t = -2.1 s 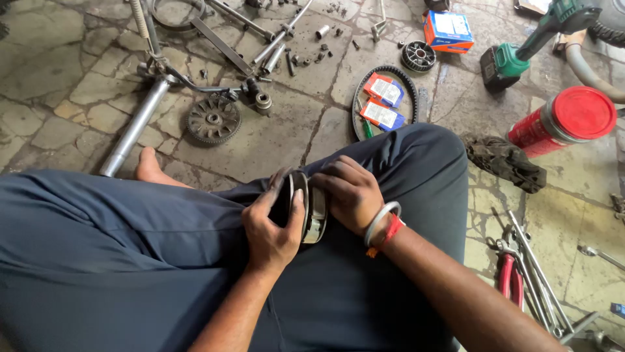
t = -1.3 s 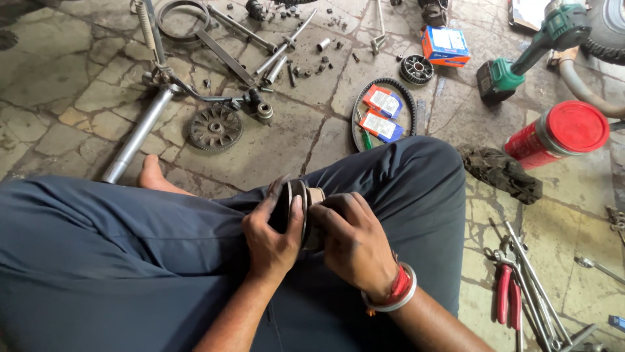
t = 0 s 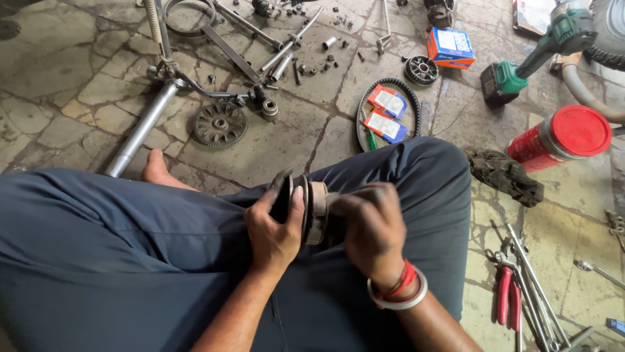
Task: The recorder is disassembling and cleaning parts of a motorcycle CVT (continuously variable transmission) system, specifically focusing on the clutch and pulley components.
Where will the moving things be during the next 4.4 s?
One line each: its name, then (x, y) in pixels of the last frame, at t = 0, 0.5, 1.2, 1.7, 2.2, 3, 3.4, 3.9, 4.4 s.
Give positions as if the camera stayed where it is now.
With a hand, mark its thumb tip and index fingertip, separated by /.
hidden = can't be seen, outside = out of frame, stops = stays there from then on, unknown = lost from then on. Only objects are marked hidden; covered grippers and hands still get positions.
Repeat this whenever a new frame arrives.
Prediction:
metal clutch and pulley assembly: (306, 209) (306, 209) (304, 210) (306, 207) (304, 203) (295, 208) (295, 205) (292, 210) (290, 210)
small dark sandpaper piece: (333, 201) (324, 208) (323, 212) (339, 197) (314, 185) (359, 155) (339, 169) (321, 176) (305, 183)
left hand: (300, 190)/(290, 170) (303, 192)/(294, 173) (302, 193)/(291, 175) (297, 181)/(288, 171) (294, 169)/(291, 186) (286, 167)/(270, 196) (291, 166)/(272, 196) (288, 166)/(269, 184) (287, 166)/(268, 183)
right hand: (351, 208)/(338, 200) (338, 217)/(323, 199) (334, 226)/(320, 206) (363, 195)/(354, 186) (331, 193)/(314, 175) (373, 151)/(364, 152) (346, 172)/(346, 163) (326, 177)/(320, 163) (319, 181)/(309, 172)

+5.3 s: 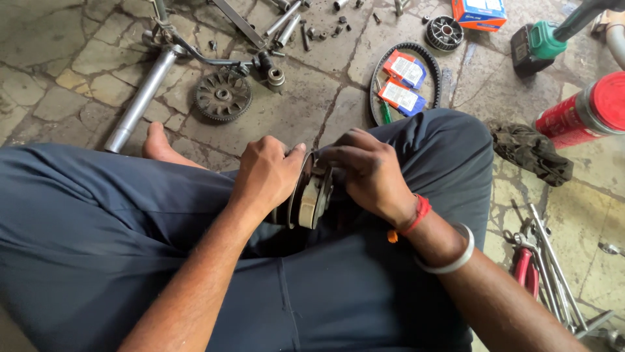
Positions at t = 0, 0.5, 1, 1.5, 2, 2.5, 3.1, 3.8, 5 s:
small dark sandpaper piece: (320, 161) (325, 170) (327, 171) (322, 167) (328, 172) (330, 171) (329, 165) (324, 166) (326, 169)
right hand: (340, 170)/(322, 155) (358, 172)/(329, 165) (357, 170)/(329, 166) (348, 168)/(321, 163) (362, 177)/(331, 169) (360, 173)/(333, 165) (356, 167)/(330, 155) (352, 171)/(324, 159) (352, 176)/(326, 160)

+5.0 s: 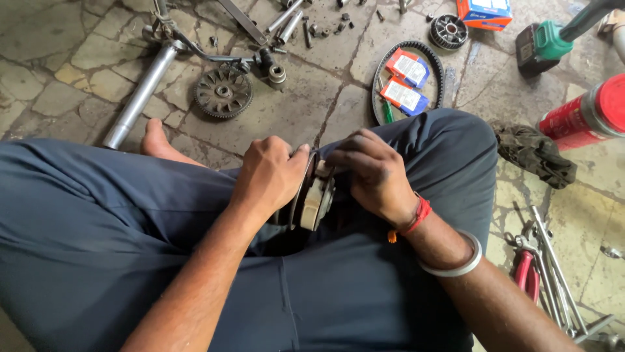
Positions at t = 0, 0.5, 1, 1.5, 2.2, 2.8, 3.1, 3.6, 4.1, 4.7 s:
right hand: (356, 172)/(330, 155) (349, 165)/(328, 153) (346, 170)/(319, 156) (362, 172)/(336, 164) (348, 172)/(322, 165) (352, 172)/(327, 163) (357, 171)/(335, 161) (341, 169)/(319, 160) (358, 174)/(333, 163) (355, 167)/(331, 157)

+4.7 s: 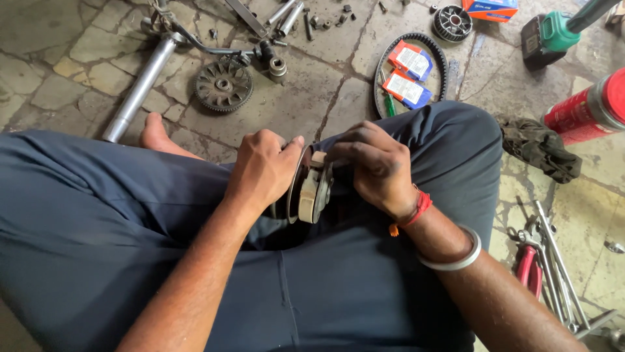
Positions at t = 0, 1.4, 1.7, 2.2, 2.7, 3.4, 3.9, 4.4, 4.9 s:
metal clutch and pulley assembly: (308, 186) (306, 187) (310, 187) (307, 185) (306, 188) (290, 146) (282, 156) (280, 163) (281, 166)
small dark sandpaper piece: (331, 159) (319, 166) (321, 165) (326, 161) (325, 163) (345, 128) (309, 142) (306, 153) (295, 147)
left hand: (302, 138)/(279, 166) (302, 138)/(284, 158) (305, 139)/(284, 166) (302, 139)/(279, 167) (302, 145)/(281, 162) (266, 122)/(272, 124) (264, 137)/(268, 132) (261, 143)/(263, 141) (262, 145)/(264, 143)
right hand: (357, 161)/(332, 150) (351, 171)/(320, 160) (350, 166)/(323, 160) (356, 164)/(324, 157) (354, 167)/(325, 157) (352, 129)/(347, 121) (334, 149)/(309, 138) (327, 163)/(305, 147) (320, 160)/(291, 141)

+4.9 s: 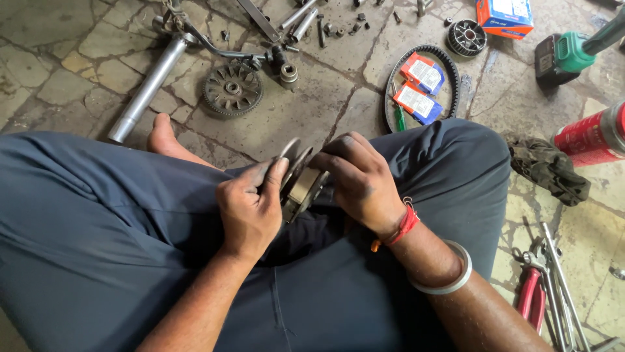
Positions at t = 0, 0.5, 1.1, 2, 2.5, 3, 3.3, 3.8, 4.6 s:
metal clutch and pulley assembly: (300, 182) (300, 183) (301, 185) (308, 178) (309, 181) (308, 178) (291, 181) (288, 179) (307, 205)
small dark sandpaper piece: (315, 164) (320, 169) (327, 171) (356, 153) (352, 158) (356, 157) (442, 115) (372, 121) (367, 115)
left hand: (282, 160)/(284, 157) (283, 160)/(282, 157) (283, 159)/(284, 158) (288, 143)/(290, 146) (290, 147)/(291, 142) (288, 146)/(287, 148) (272, 149)/(268, 150) (262, 152)/(256, 152) (277, 181)/(276, 191)
right hand: (339, 178)/(312, 159) (340, 186)/(319, 165) (352, 181)/(327, 161) (366, 155)/(363, 147) (361, 159)/(358, 150) (364, 159)/(361, 150) (457, 116)/(455, 102) (376, 111)/(371, 107) (296, 270)/(331, 147)

